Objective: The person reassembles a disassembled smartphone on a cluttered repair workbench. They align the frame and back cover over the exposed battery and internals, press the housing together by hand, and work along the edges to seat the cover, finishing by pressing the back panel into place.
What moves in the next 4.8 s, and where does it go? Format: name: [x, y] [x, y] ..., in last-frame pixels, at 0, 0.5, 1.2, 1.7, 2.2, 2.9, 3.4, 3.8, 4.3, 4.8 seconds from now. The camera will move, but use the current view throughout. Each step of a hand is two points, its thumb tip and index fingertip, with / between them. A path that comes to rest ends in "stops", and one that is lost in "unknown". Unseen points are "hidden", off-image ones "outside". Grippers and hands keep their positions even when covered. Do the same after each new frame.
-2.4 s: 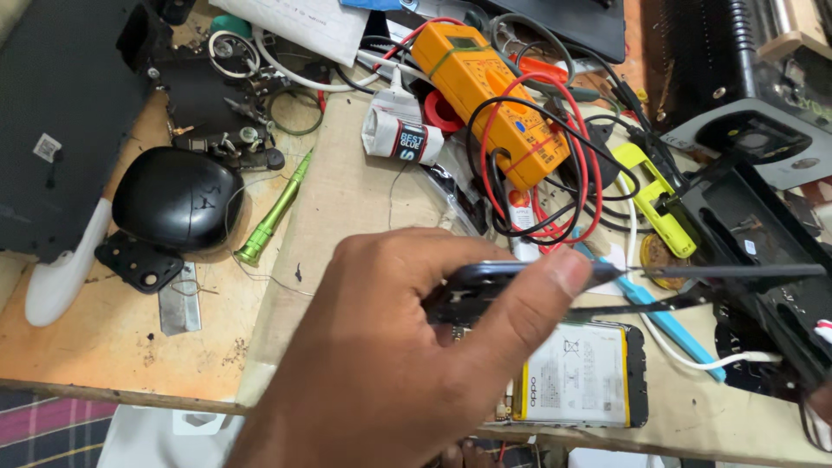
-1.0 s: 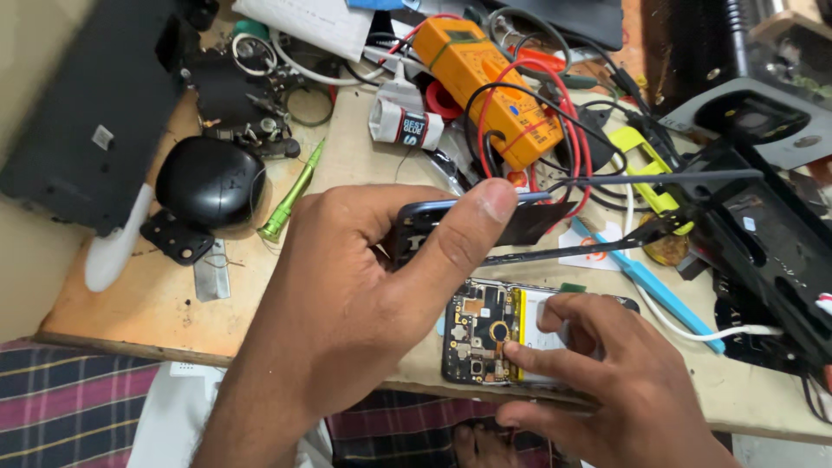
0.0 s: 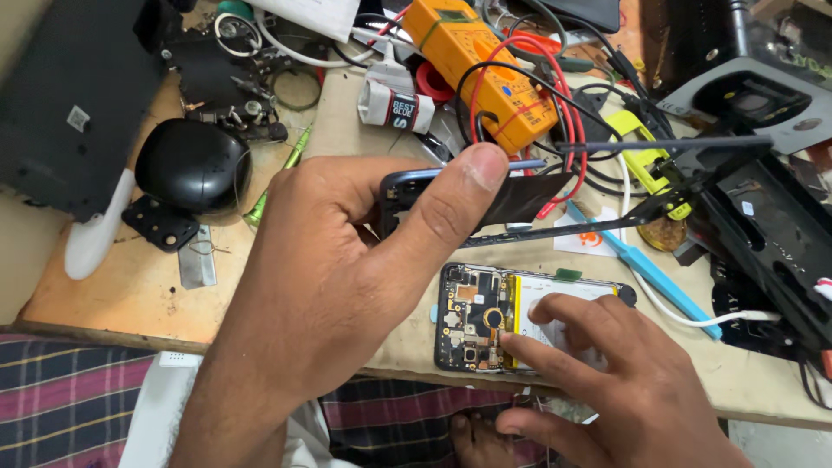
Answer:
dark blue phone housing frame: [572, 189] [567, 189] [569, 191] [568, 178] [579, 194] [560, 184] [549, 180] [548, 185] [553, 202] [559, 194]
left hand: [479, 166]/[436, 267] [480, 169]/[456, 248] [477, 166]/[447, 253] [484, 158]/[432, 270] [491, 166]/[439, 271] [479, 162]/[458, 230] [458, 152]/[447, 236] [457, 156]/[425, 245] [458, 172]/[433, 254] [473, 173]/[455, 233]
right hand: [508, 428]/[507, 343] [504, 422]/[510, 337] [507, 429]/[504, 353] [502, 427]/[503, 371] [486, 416]/[494, 341] [476, 425]/[473, 326] [459, 403]/[479, 284] [461, 404]/[486, 290] [460, 413]/[490, 284] [479, 415]/[491, 352]

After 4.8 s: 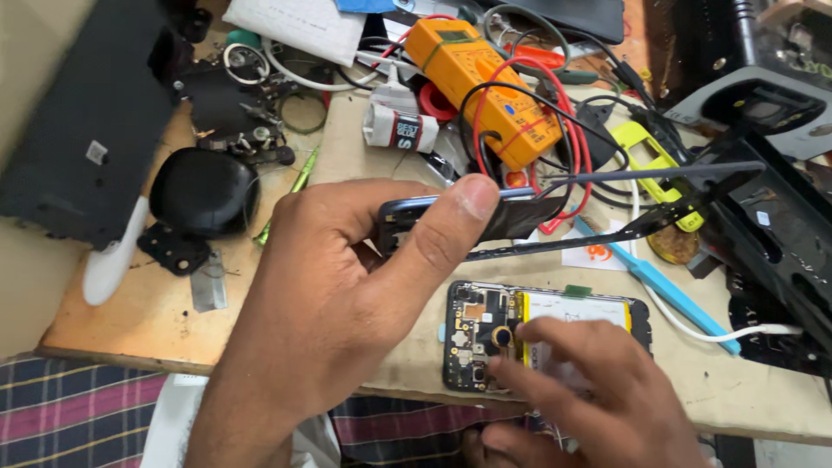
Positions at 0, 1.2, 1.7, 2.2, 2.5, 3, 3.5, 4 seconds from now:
dark blue phone housing frame: [566, 211] [559, 203] [562, 199] [561, 195] [553, 196] [542, 190] [531, 182] [497, 184]
left hand: [477, 193]/[462, 249] [462, 186]/[441, 263] [459, 181]/[447, 252] [459, 174]/[433, 261] [456, 176]/[448, 244] [436, 174]/[445, 222] [418, 176]/[412, 243] [383, 186]/[389, 238]
right hand: [492, 430]/[502, 367] [470, 441]/[491, 393] [467, 449]/[487, 390] [471, 449]/[491, 392] outside/[489, 387] [469, 455]/[520, 365] [544, 446]/[558, 430] [505, 425]/[521, 369]

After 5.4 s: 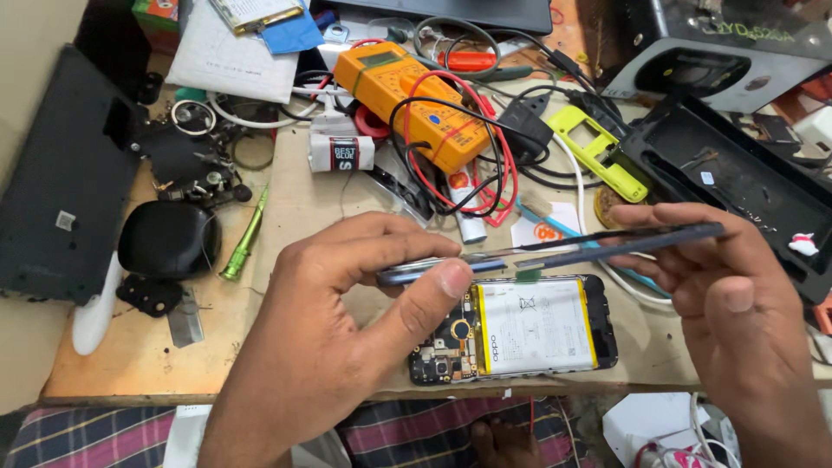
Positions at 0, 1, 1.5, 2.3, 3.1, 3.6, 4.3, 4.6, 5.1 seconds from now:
dark blue phone housing frame: [549, 252] [524, 319] [509, 329] [518, 362] [523, 368] [519, 372] [500, 276] [486, 244] [490, 231]
left hand: [460, 278]/[453, 254] [444, 393]/[457, 268] [431, 413]/[461, 286] [433, 382]/[455, 340] [463, 401]/[469, 371] [433, 400]/[458, 363] [374, 348]/[392, 303] [387, 304]/[398, 289] [402, 297]/[414, 292]
right hand: [733, 274]/[660, 204] [659, 381]/[628, 293] [628, 395]/[607, 308] [620, 401]/[605, 337] [561, 355]/[555, 311] [554, 355]/[537, 308] [624, 303]/[616, 281] [513, 319]/[504, 291] [530, 308]/[519, 269]

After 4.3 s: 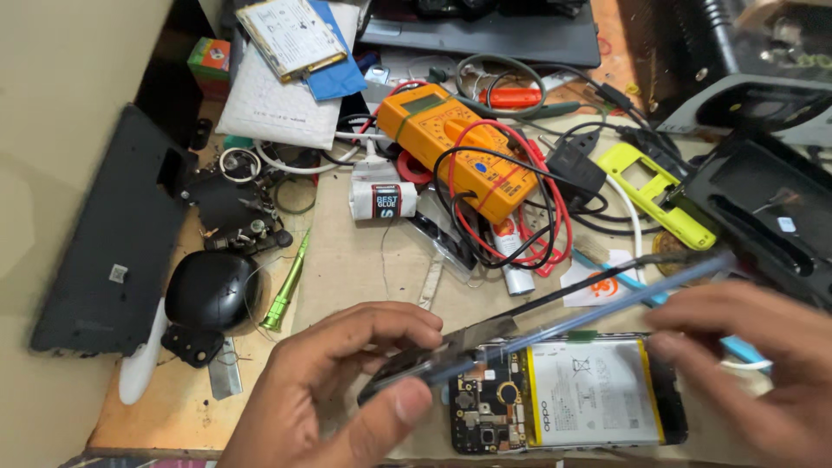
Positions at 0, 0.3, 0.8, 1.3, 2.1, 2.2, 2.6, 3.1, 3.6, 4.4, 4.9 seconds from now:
dark blue phone housing frame: [546, 325] [528, 285] [534, 274] [544, 280] [576, 280] [577, 279] [591, 267] [539, 271] [496, 257] hidden hidden
left hand: [411, 399]/[429, 347] [424, 347]/[434, 327] [441, 343]/[451, 335] [454, 336]/[460, 334] [500, 325]/[508, 347] [501, 321]/[510, 345] [491, 317]/[512, 340] [453, 303]/[460, 315] [411, 255]/[414, 259] [362, 111]/[357, 120] [368, 147]/[363, 152]
right hand: [680, 346]/[669, 321] [556, 363]/[546, 333] [575, 353]/[563, 311] [539, 357]/[535, 335] [552, 343]/[539, 322] [556, 346]/[540, 324] [554, 349]/[531, 326] [572, 319]/[568, 301] [586, 63]/[597, 28] outside outside

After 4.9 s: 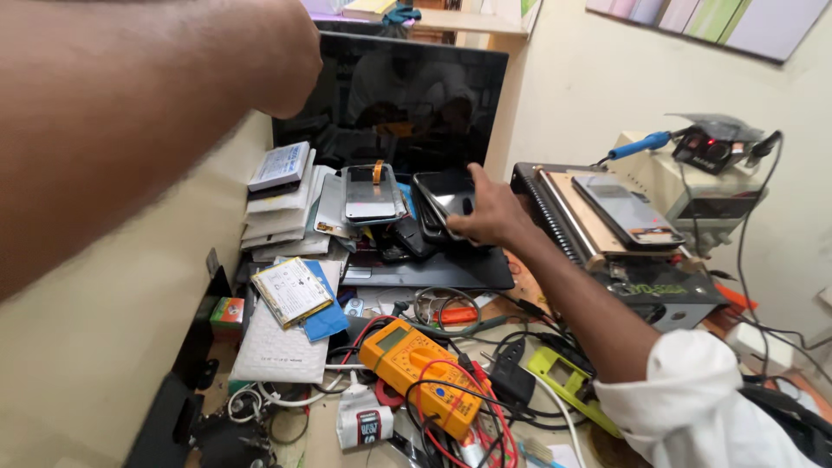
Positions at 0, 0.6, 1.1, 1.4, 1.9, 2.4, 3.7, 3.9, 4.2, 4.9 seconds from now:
black smartphone with yellow-lettered wallpaper: [450, 192] [453, 219] [454, 221] [450, 240] [448, 270] [453, 291] stops
left hand: [341, 342]/[337, 346] [333, 351]/[329, 355] [360, 405]/[356, 407] unknown
right hand: [444, 223]/[470, 157] [471, 262]/[470, 180] [472, 265]/[471, 184] [469, 281]/[463, 201] [513, 293]/[504, 263] outside/[584, 453] outside outside outside outside

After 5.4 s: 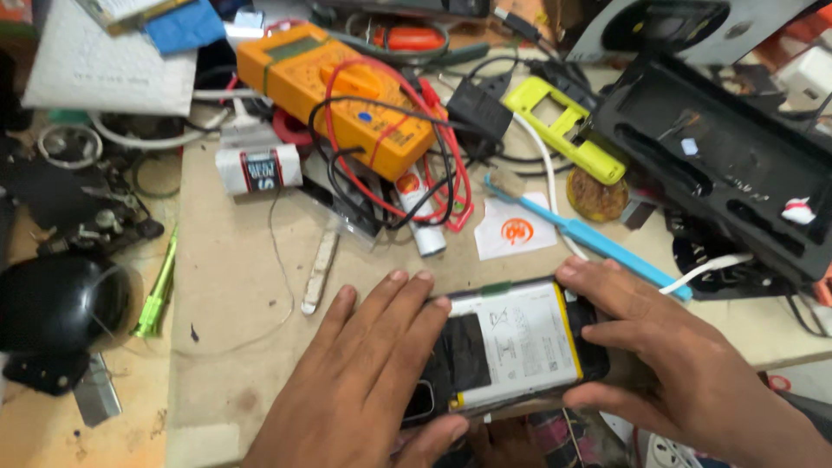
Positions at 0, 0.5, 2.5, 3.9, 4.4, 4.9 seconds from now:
dark blue phone housing frame: [494, 348] [493, 353] [512, 396] [486, 312] [447, 321] [451, 299]
opened phone body with exposed battery: [499, 347] [496, 350] [494, 360] [502, 302] [470, 303] [465, 295]
left hand: [457, 425]/[428, 306] [470, 426]/[435, 338] [474, 403]/[469, 383] [423, 354]/[406, 307] [363, 338]/[377, 299] [360, 330]/[368, 291]
right hand: [577, 405]/[586, 324] [576, 405]/[595, 339] [560, 393]/[540, 365] [564, 314]/[542, 269] [550, 324]/[536, 268] [554, 290]/[542, 254]

